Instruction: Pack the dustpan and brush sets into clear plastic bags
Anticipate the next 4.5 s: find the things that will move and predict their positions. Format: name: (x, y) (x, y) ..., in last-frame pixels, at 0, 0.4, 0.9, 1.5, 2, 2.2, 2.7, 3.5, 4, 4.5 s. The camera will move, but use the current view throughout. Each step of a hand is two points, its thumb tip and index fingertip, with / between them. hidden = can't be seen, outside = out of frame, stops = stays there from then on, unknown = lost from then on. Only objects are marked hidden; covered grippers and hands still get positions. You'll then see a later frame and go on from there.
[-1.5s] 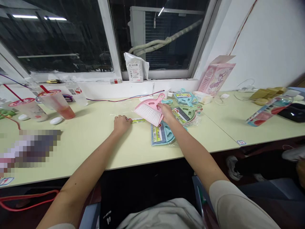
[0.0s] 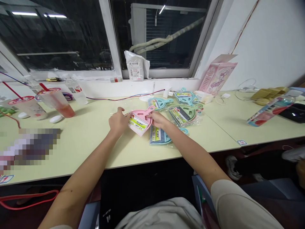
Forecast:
pink dustpan and brush set: (142, 120) (144, 116) (144, 117) (143, 116) (144, 116) (144, 115) (142, 118) (141, 133) (141, 133) (139, 131)
yellow-green paper label: (138, 123) (140, 119) (140, 120) (140, 117) (143, 116) (143, 115) (142, 120) (142, 135) (141, 135) (139, 132)
clear plastic bag: hidden hidden hidden (120, 114) (120, 114) (120, 114) (120, 117) (129, 118) (133, 116) (129, 112)
left hand: (130, 113)/(125, 111) (139, 118)/(136, 113) (141, 122)/(139, 114) (116, 112)/(115, 113) (117, 120)/(114, 119) (119, 122)/(118, 119) (117, 120)/(118, 118) (127, 120)/(127, 121) (132, 118)/(133, 120) (132, 121)/(134, 123)
right hand: (146, 118)/(144, 113) (148, 114)/(148, 111) (148, 115)/(146, 112) (150, 112)/(149, 110) (150, 110)/(150, 109) (151, 109)/(151, 109) (147, 114)/(146, 114) (141, 128)/(139, 125) (140, 129)/(141, 128) (141, 124)/(141, 124)

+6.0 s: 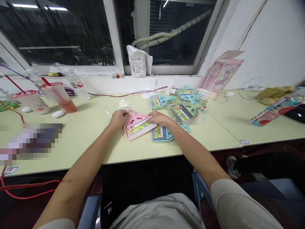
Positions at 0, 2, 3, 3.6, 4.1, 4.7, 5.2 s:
pink dustpan and brush set: (138, 125) (140, 117) (137, 117) (138, 114) (138, 114) (138, 112) (133, 114)
yellow-green paper label: (140, 128) (144, 117) (142, 116) (143, 113) (143, 113) (143, 111) (137, 114)
clear plastic bag: (122, 109) hidden (128, 119) (130, 116) (134, 115) (135, 113) (133, 115)
right hand: (145, 124)/(146, 118) (150, 115)/(147, 111) (149, 113)/(149, 111) (151, 111)/(150, 109) (150, 111)/(151, 109) (150, 112)/(148, 110) (150, 114)/(150, 111)

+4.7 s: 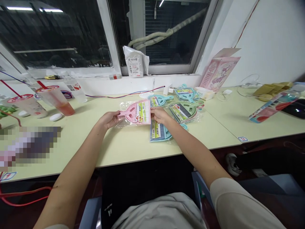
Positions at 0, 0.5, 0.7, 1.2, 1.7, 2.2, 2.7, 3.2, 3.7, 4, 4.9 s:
pink dustpan and brush set: (136, 113) (131, 115) (129, 120) (124, 121) (132, 130) (132, 131) (134, 131) stops
yellow-green paper label: (141, 112) (136, 114) (134, 119) (128, 117) (134, 124) (131, 125) (133, 124) stops
clear plastic bag: (133, 114) (131, 116) (130, 121) (125, 121) (132, 130) (132, 131) (134, 131) stops
left hand: (120, 113)/(123, 110) (115, 114)/(119, 112) (116, 119)/(118, 117) (109, 126)/(112, 112) (125, 125)/(128, 125) (124, 122)/(126, 118) (120, 120)/(122, 119) (121, 126)/(131, 122) (128, 125)/(135, 125) (127, 125)/(135, 125) (124, 124)/(131, 126)
right hand: (148, 113)/(146, 110) (148, 114)/(148, 111) (146, 117)/(146, 114) (141, 117)/(142, 109) (146, 118)/(143, 118) (145, 120)/(141, 119) (148, 117)/(141, 118) (145, 119)/(138, 121) (143, 121)/(135, 124) (142, 122)/(136, 124) (147, 119)/(147, 122)

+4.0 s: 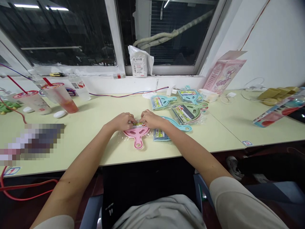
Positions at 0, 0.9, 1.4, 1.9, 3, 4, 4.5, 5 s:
left hand: (130, 124)/(138, 125) (128, 123)/(134, 125) (121, 123)/(124, 122) (119, 123)/(123, 126) (131, 124)/(123, 126) (127, 125)/(124, 126) (122, 126)/(126, 123) (123, 124)/(125, 125)
right hand: (145, 122)/(139, 123) (150, 119)/(150, 123) (149, 120)/(149, 121) (150, 120)/(149, 121) (151, 119)/(150, 120) (151, 119)/(151, 120) (151, 119)/(150, 120) (148, 117)/(149, 120)

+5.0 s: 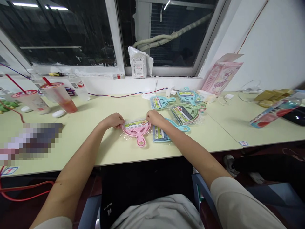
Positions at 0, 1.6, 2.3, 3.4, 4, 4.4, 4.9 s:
pink dustpan and brush set: (137, 130) hidden (158, 100) stops
yellow-green paper label: (135, 124) hidden (154, 102) stops
clear plastic bag: (137, 130) hidden (157, 100) (160, 100) stops
bagged blue dustpan and brush set: (164, 132) (164, 132) (164, 132) (149, 124) (145, 121) (145, 120) (130, 116)
left hand: (122, 125)/(124, 126) (113, 115)/(113, 118) (118, 114)/(118, 117) (126, 113)/(125, 115) (126, 114)/(125, 116) (126, 114)/(125, 116) (119, 108)/(121, 110)

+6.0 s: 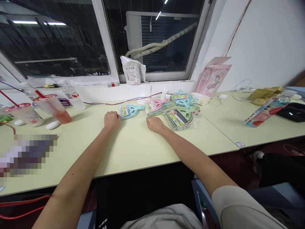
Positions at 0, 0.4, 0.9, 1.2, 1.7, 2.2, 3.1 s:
left hand: (120, 116)/(119, 117) (120, 122)/(117, 124) (119, 123)/(118, 126) (119, 124)/(118, 127) (118, 118)/(117, 117) (126, 122)/(126, 117) (119, 118)/(119, 117)
right hand: (149, 122)/(148, 123) (150, 121)/(149, 124) (152, 121)/(150, 123) (151, 121)/(150, 124) (151, 122)/(149, 123) (150, 122)/(147, 124) (142, 119)/(143, 120)

